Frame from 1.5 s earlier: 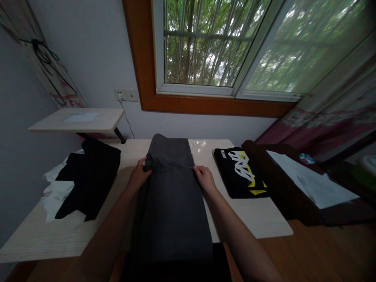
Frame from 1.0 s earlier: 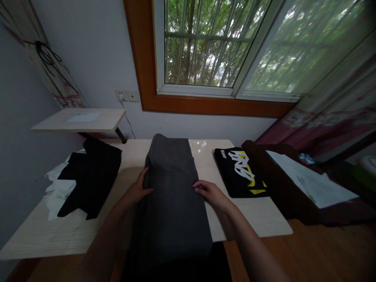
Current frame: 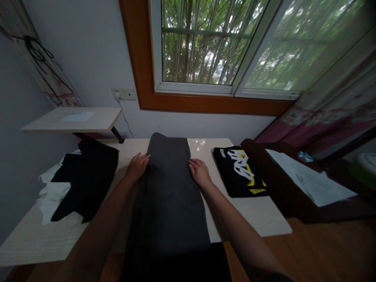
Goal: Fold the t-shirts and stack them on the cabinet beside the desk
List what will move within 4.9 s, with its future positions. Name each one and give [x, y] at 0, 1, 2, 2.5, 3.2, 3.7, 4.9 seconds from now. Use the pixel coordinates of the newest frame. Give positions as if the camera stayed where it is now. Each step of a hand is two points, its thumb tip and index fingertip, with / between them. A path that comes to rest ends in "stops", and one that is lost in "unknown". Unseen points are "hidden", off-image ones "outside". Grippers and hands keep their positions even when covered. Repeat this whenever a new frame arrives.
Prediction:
left hand: [148, 160]/[151, 156] [148, 156]/[150, 148] [147, 179]/[152, 178] [147, 178]/[151, 176] [147, 169]/[143, 158] [143, 201]/[144, 177] [147, 182]/[147, 173]
right hand: [190, 165]/[188, 161] [189, 158]/[187, 152] [160, 205]/[152, 202] [149, 223]/[146, 220] [140, 225]/[130, 226] [172, 189]/[163, 187] [196, 191]/[193, 182]

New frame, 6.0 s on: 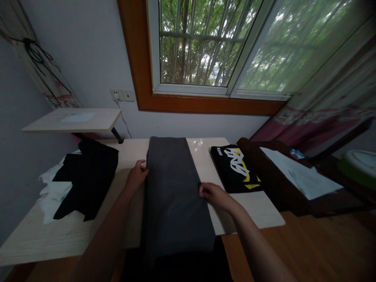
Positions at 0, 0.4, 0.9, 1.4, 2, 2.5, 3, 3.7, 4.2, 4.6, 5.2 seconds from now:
dark gray t-shirt: [174, 194] [174, 194] [174, 194] [173, 194] [172, 187] [172, 186] [173, 185] [172, 177] stops
left hand: [148, 169]/[146, 161] [148, 172]/[151, 163] [148, 174]/[149, 166] [150, 162]/[152, 156] [151, 153]/[153, 147] [151, 162]/[154, 156] [150, 165]/[152, 160] [150, 158]/[153, 153] [151, 170]/[153, 164] [151, 191]/[153, 178] [150, 197]/[150, 199]
right hand: [203, 195]/[201, 194] [204, 197]/[202, 197] [197, 181]/[196, 173] [189, 169]/[190, 161] [187, 159]/[189, 152] [188, 162]/[188, 155] [190, 169]/[191, 161] [189, 160]/[188, 154] [191, 170]/[190, 162] [192, 178]/[189, 172] [168, 216]/[168, 203]

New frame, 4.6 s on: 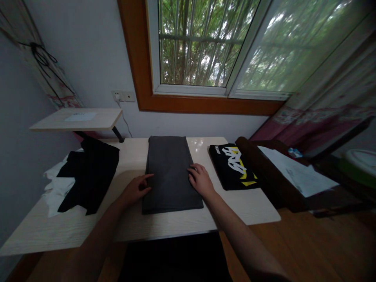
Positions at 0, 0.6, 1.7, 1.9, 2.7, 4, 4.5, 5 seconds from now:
left hand: [150, 187]/[153, 175] [149, 193]/[149, 195] [146, 208]/[148, 205] [149, 187]/[151, 184] [141, 182]/[149, 176] [141, 193]/[149, 189] [136, 182]/[140, 187] [144, 182]/[138, 168]
right hand: [190, 175]/[187, 170] [166, 210]/[166, 198] [177, 210]/[174, 209] [177, 210]/[176, 210] [189, 188]/[189, 191] [201, 194]/[196, 192] [201, 174]/[200, 176] [193, 182]/[193, 164]

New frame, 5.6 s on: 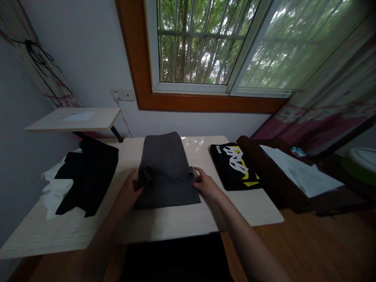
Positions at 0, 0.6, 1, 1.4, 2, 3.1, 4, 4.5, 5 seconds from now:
dark gray t-shirt: [166, 172] [167, 188] [166, 187] [166, 187] [166, 188] [168, 200] [168, 200] [168, 199] [165, 189]
left hand: [144, 186]/[136, 170] [137, 201]/[142, 179] [141, 189]/[150, 170] [146, 180]/[143, 163] [148, 173]/[146, 171] [145, 190]/[144, 176] [149, 187]/[145, 175] [142, 183]/[142, 170] [146, 164]/[140, 157]
right hand: [193, 185]/[193, 168] [196, 199]/[191, 175] [193, 183]/[192, 181] [192, 172]/[191, 172] [191, 174]/[191, 171] [193, 191]/[194, 181] [195, 188]/[195, 183] [197, 183]/[194, 171] [187, 160]/[190, 153]

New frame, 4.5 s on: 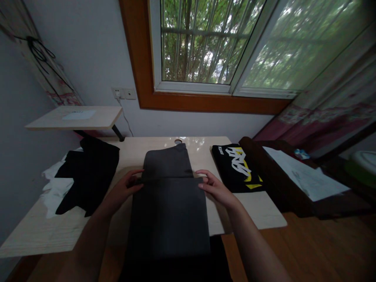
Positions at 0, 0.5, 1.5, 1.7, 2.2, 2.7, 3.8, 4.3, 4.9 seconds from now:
dark gray t-shirt: [169, 201] [166, 190] [168, 201] [168, 201] [169, 198] [169, 190] [168, 187] [164, 164] [164, 164]
left hand: [143, 183]/[143, 170] [147, 165]/[141, 157] [146, 194]/[144, 174] [146, 179]/[137, 163] [146, 161]/[143, 151] [148, 159]/[142, 151] [148, 184]/[142, 168] [147, 164]/[144, 154] [144, 187]/[138, 171]
right hand: [199, 185]/[196, 173] [189, 161]/[191, 154] [198, 219]/[191, 219] [196, 190]/[191, 184] [197, 162]/[191, 162] [188, 157]/[186, 152] [191, 181]/[190, 170] [185, 159]/[183, 152] [190, 179]/[190, 169]

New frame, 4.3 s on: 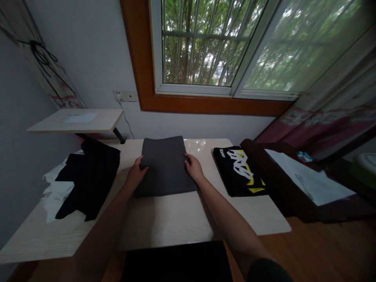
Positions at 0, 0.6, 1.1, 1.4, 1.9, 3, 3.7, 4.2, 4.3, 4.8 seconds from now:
dark gray t-shirt: [165, 167] [165, 167] [166, 169] stops
left hand: [148, 167]/[144, 157] [145, 191]/[139, 174] [141, 195]/[137, 179] [140, 203]/[143, 198] [157, 182]/[161, 172] [133, 190]/[137, 176] [138, 207]/[146, 195] [136, 206]/[147, 197] [137, 207]/[148, 197] [140, 204]/[152, 192]
right hand: [186, 162]/[184, 154] [192, 183]/[191, 172] [197, 187]/[196, 180] [197, 197]/[196, 197] [174, 179]/[173, 167] [200, 183]/[195, 173] [199, 201]/[195, 190] [199, 201]/[193, 196] [199, 200]/[193, 195] [200, 190]/[196, 186]

